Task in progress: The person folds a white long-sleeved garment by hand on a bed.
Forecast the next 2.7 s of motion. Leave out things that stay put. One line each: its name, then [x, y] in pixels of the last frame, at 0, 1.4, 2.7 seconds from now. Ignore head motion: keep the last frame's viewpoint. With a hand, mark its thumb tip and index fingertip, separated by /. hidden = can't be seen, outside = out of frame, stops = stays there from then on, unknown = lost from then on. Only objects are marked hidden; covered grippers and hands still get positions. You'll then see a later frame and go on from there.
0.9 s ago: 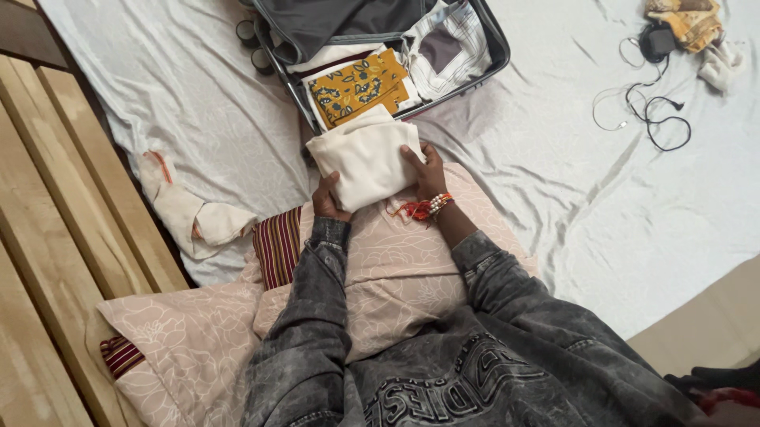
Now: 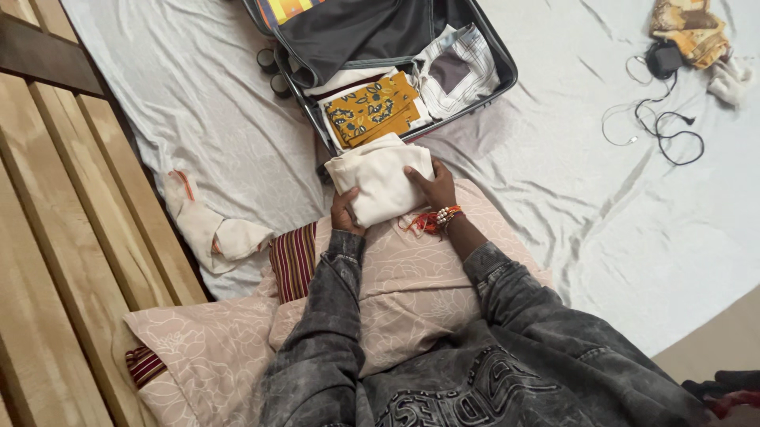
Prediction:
folded white garment: [381, 181] [405, 131] [405, 144]
left hand: [355, 192]/[349, 170] [381, 151]/[366, 138] [392, 155]/[370, 144]
right hand: [406, 170]/[417, 160] [434, 138]/[440, 125] [424, 147]/[429, 135]

